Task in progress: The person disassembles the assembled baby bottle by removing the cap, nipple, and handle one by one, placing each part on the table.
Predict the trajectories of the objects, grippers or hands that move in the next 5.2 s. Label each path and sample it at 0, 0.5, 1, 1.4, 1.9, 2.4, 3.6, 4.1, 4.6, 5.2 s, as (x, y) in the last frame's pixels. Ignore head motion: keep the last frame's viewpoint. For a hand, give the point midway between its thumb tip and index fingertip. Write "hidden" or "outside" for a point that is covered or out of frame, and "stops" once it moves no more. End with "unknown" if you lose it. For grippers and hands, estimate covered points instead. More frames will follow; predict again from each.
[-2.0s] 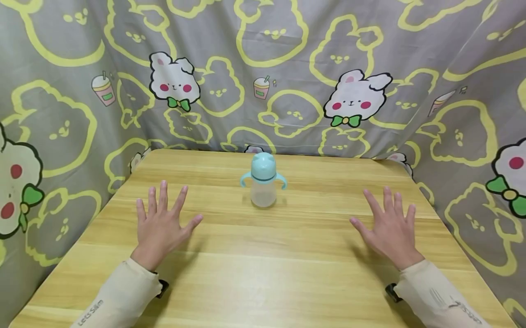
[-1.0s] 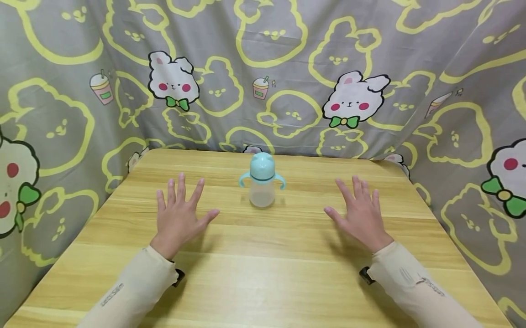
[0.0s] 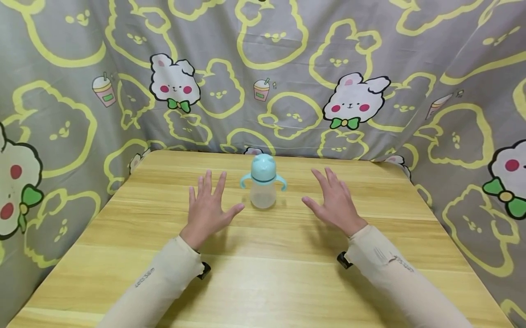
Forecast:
light blue domed bottle cap: (264, 168) (264, 168) (264, 168) (264, 168) (264, 168) (264, 168) (264, 167) (269, 169) (275, 171) (279, 173)
left hand: (233, 190) (242, 187) (251, 186) (257, 187) (264, 189) (266, 188) (263, 187) (266, 184) (268, 186) (267, 188)
right hand: (309, 185) (300, 178) (290, 173) (282, 170) (275, 165) (267, 163) (262, 163) (267, 163) (273, 167) (276, 167)

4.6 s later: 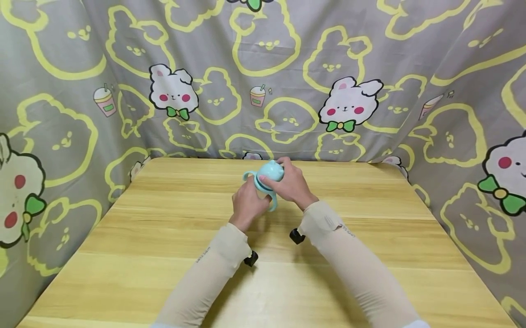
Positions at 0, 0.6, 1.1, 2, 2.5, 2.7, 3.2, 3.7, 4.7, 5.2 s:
clear baby bottle with light blue handles: (260, 195) (258, 196) (259, 196) (260, 196) (260, 197) (260, 197) (260, 197) (260, 198) (239, 204) (240, 201)
light blue domed bottle cap: (271, 174) (276, 176) (278, 176) (281, 176) (281, 177) (281, 178) (282, 177) (283, 178) (319, 155) (315, 161)
left hand: (264, 189) (264, 191) (265, 187) (269, 186) (268, 187) (268, 188) (269, 188) (268, 188) (245, 190) (243, 188)
right hand: (269, 170) (272, 170) (271, 170) (275, 171) (275, 171) (276, 172) (277, 172) (277, 172) (315, 146) (312, 153)

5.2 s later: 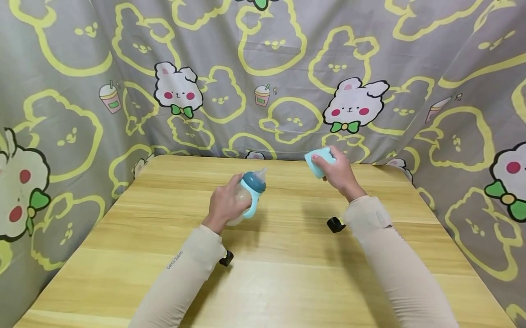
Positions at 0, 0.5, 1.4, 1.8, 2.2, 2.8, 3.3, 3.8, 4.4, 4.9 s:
clear baby bottle with light blue handles: (243, 200) (246, 200) (249, 198) stops
light blue domed bottle cap: (320, 161) (324, 166) (337, 173) (343, 177) (350, 181) (358, 188) (362, 194) (364, 199) (367, 203) (369, 206)
clear nipple with dark teal screw ring: (255, 181) (259, 181) (262, 179) stops
left hand: (246, 188) (250, 187) (253, 185) stops
right hand: (317, 154) (321, 159) (335, 166) (341, 171) (348, 174) (355, 181) (360, 189) (363, 193) (366, 197) (367, 200)

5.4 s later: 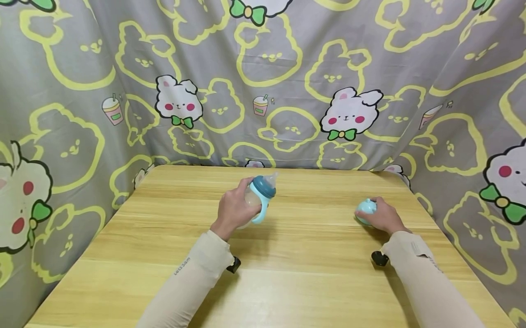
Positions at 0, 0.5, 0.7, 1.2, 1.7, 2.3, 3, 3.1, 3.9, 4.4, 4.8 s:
clear baby bottle with light blue handles: (253, 202) (254, 202) (254, 203) (254, 203) (254, 203) (254, 202) (258, 199) (258, 198) (264, 197) stops
clear nipple with dark teal screw ring: (265, 186) (266, 186) (266, 186) (266, 187) (266, 186) (267, 185) (271, 183) (272, 183) (277, 183) (280, 182) (282, 183)
left hand: (257, 192) (258, 192) (258, 192) (259, 192) (258, 192) (258, 192) (263, 189) (263, 189) (270, 188) (275, 189) (275, 191)
right hand: (366, 206) (366, 207) (366, 207) (366, 207) (367, 199) (348, 184) (310, 175) (304, 174) (279, 180) (277, 186) (277, 187)

